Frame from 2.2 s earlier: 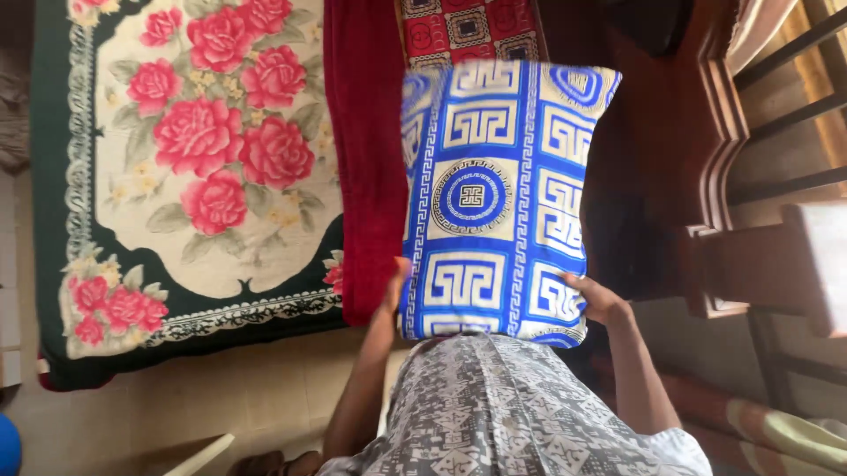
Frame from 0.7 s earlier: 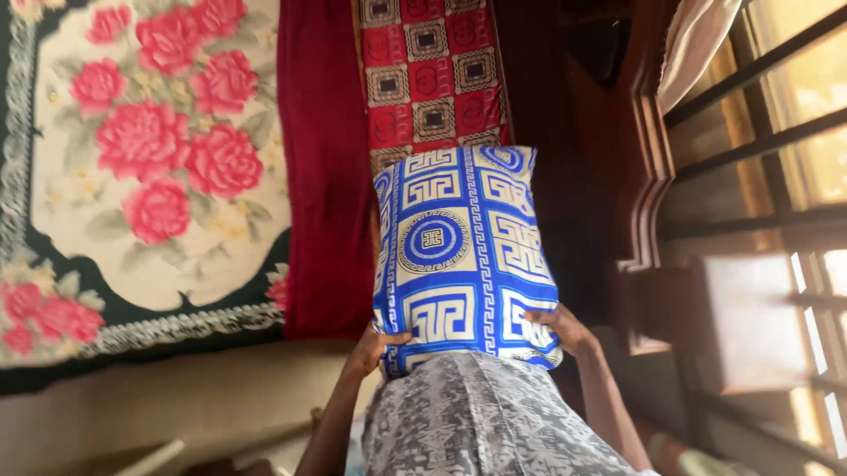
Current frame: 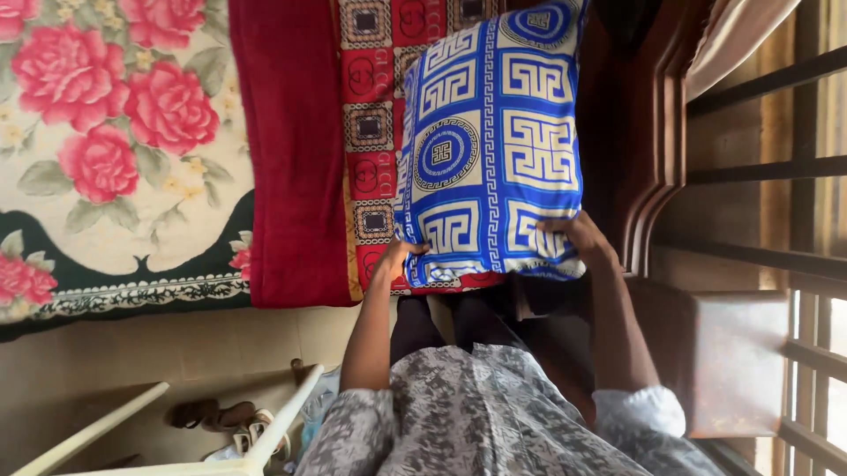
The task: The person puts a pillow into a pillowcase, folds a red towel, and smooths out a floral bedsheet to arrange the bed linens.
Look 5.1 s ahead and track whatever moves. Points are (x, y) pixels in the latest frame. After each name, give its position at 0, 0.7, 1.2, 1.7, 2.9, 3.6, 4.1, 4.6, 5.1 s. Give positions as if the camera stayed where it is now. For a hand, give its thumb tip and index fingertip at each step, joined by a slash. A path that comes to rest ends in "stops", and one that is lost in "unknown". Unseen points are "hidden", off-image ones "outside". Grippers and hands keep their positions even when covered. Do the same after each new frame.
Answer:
blue and white patterned pillow: (487, 148) (480, 169) (482, 164) (474, 178) stops
left hand: (425, 248)/(428, 236) (429, 249)/(430, 240) (426, 242)/(431, 231) (439, 144)/(424, 117) (439, 61)/(423, 45) (415, 62)/(404, 53) (452, 131)/(440, 110) (434, 167)/(421, 149) (405, 216)/(393, 206)
right hand: (544, 229)/(542, 215) (529, 225)/(524, 232) (522, 221)/(530, 212) (477, 149)/(484, 121) (481, 50)/(509, 31) (490, 43)/(502, 35) (457, 110)/(461, 87) (470, 132)/(479, 110) (485, 188)/(506, 170)

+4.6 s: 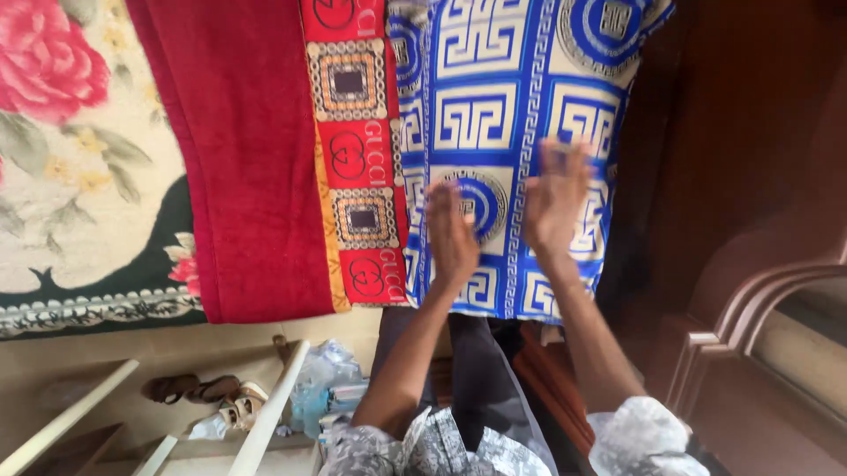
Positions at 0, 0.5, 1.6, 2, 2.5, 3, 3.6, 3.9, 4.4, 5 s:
black cloth: hidden hidden (625, 327) (625, 327) (606, 284) (645, 424) (458, 272) (424, 286) (550, 170) (564, 365)
left hand: (470, 211)/(450, 182) (427, 267)/(409, 245) (444, 322)/(416, 302) (455, 311)/(415, 281) (498, 340)/(459, 290) (479, 331)/(443, 300) (415, 311)/(413, 293) (397, 311)/(390, 297) (434, 335)/(422, 311) (438, 344)/(428, 321)
right hand: (532, 179)/(551, 141) (546, 254)/(579, 225) (568, 355)/(596, 331) (547, 339)/(575, 310) (576, 302)/(606, 292) (624, 439)/(683, 445) (466, 279)/(482, 257) (437, 287)/(443, 262) (598, 142)/(613, 122) (561, 393)/(587, 375)

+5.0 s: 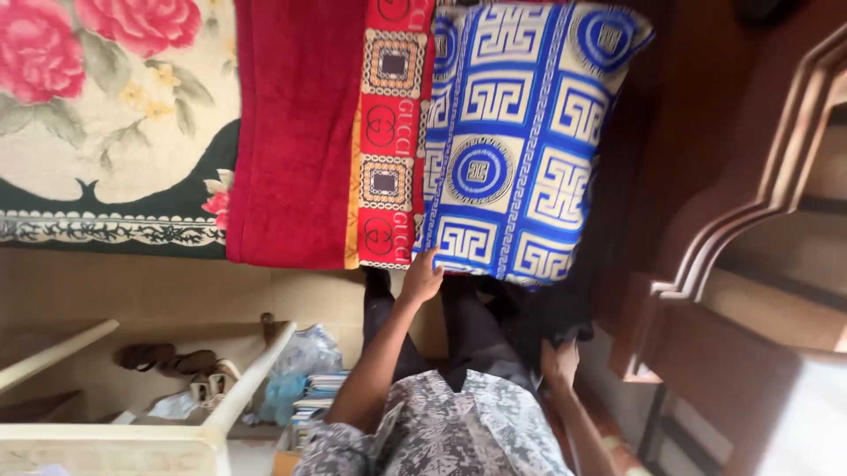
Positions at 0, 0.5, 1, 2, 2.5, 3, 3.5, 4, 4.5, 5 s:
black cloth: (549, 315) (424, 269) (115, 416) (20, 418) outside outside hidden hidden hidden hidden
red towel: (296, 126) (296, 126) (296, 126) (296, 126) (296, 126) (296, 126) (179, 136) (242, 156) stops
left hand: (442, 266)/(436, 244) (400, 323)/(403, 295) (154, 447)/(165, 412) (16, 444)/(34, 458) outside outside (103, 281)/(105, 269) (182, 155)/(158, 143) (170, 141)/(187, 145) (181, 111)/(207, 118)
right hand: (545, 334)/(570, 321) (438, 318)/(461, 257) (110, 448)/(136, 401) outside (29, 395)/(37, 377) (203, 324)/(205, 315) (245, 262)/(246, 256) (272, 169)/(278, 165) (271, 166)/(275, 166) (259, 124)/(264, 132)

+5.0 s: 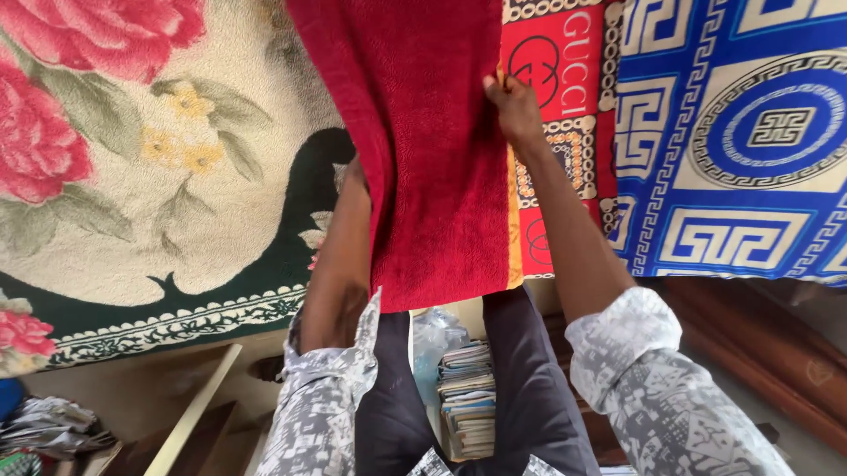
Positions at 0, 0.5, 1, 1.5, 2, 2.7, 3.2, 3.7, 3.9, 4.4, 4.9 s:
red towel: (426, 145) (433, 152) (434, 152) (417, 151) (419, 160) (434, 207) (448, 218) (463, 229) (473, 220) (476, 219) (453, 230)
left hand: (338, 106)/(372, 103) (328, 139)/(366, 134) (301, 95)/(354, 94) (347, 145)/(338, 130) (357, 229)/(341, 243) (400, 321)/(392, 315) (427, 335)/(418, 323) (445, 315)/(452, 318) (463, 308)/(473, 311) (467, 273)/(486, 274) (403, 318)/(401, 319)
right hand: (488, 81)/(488, 94) (504, 105)/(497, 109) (490, 110)/(499, 103) (484, 121)/(507, 121) (488, 186)/(516, 184) (536, 278)/(538, 274) (507, 292)/(524, 282) (548, 293)/(549, 287) (549, 287)/(548, 282) (544, 290)/(548, 285) (525, 293)/(537, 289)

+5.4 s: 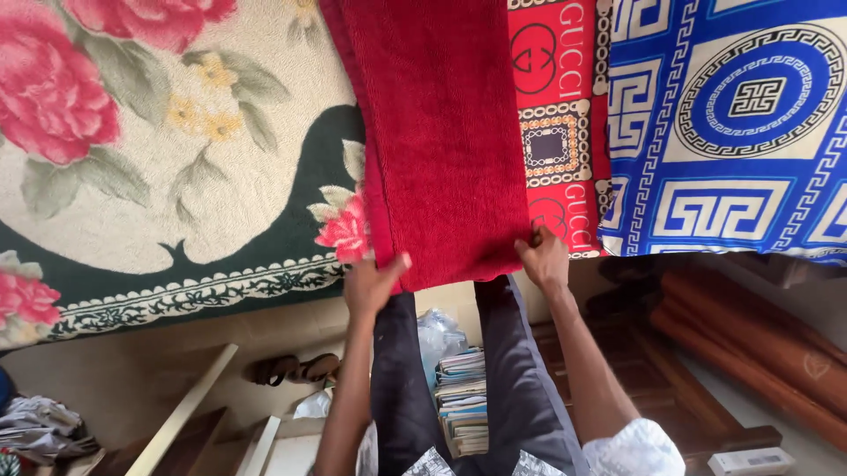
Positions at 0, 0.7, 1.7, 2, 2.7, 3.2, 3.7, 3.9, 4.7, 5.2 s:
red towel: (439, 139) (438, 97) (447, 83) (454, 92) (441, 36) (441, 36) (441, 36) (441, 36) (441, 36) outside
left hand: (409, 259)/(383, 278) (365, 132)/(348, 136) (363, 137)/(339, 145) (353, 154)/(341, 159) (335, 184)/(342, 145) (350, 30)/outside outside outside unknown
right hand: (518, 238)/(532, 234) (505, 140)/(517, 135) (424, 152)/(439, 106) (432, 191)/(440, 149) (431, 138)/(436, 97) (446, 9)/outside outside outside outside outside

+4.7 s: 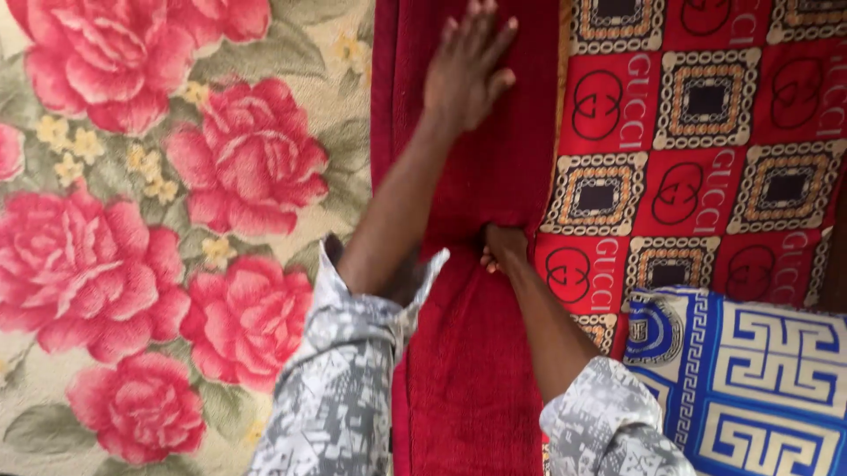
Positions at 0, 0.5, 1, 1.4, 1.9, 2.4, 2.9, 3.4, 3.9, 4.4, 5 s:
red towel: (466, 231) (462, 227) (467, 232) (468, 179) (489, 456) stops
left hand: (503, 64)/(495, 14) (397, 11)/(373, 10) unknown
right hand: (491, 231)/(488, 247) (492, 236)/(491, 252) (491, 235)/(487, 251) (491, 256)/(486, 271) (494, 268)/(490, 280) (499, 272)/(493, 284) (497, 247)/(495, 267) (451, 369)/(477, 338) outside outside outside

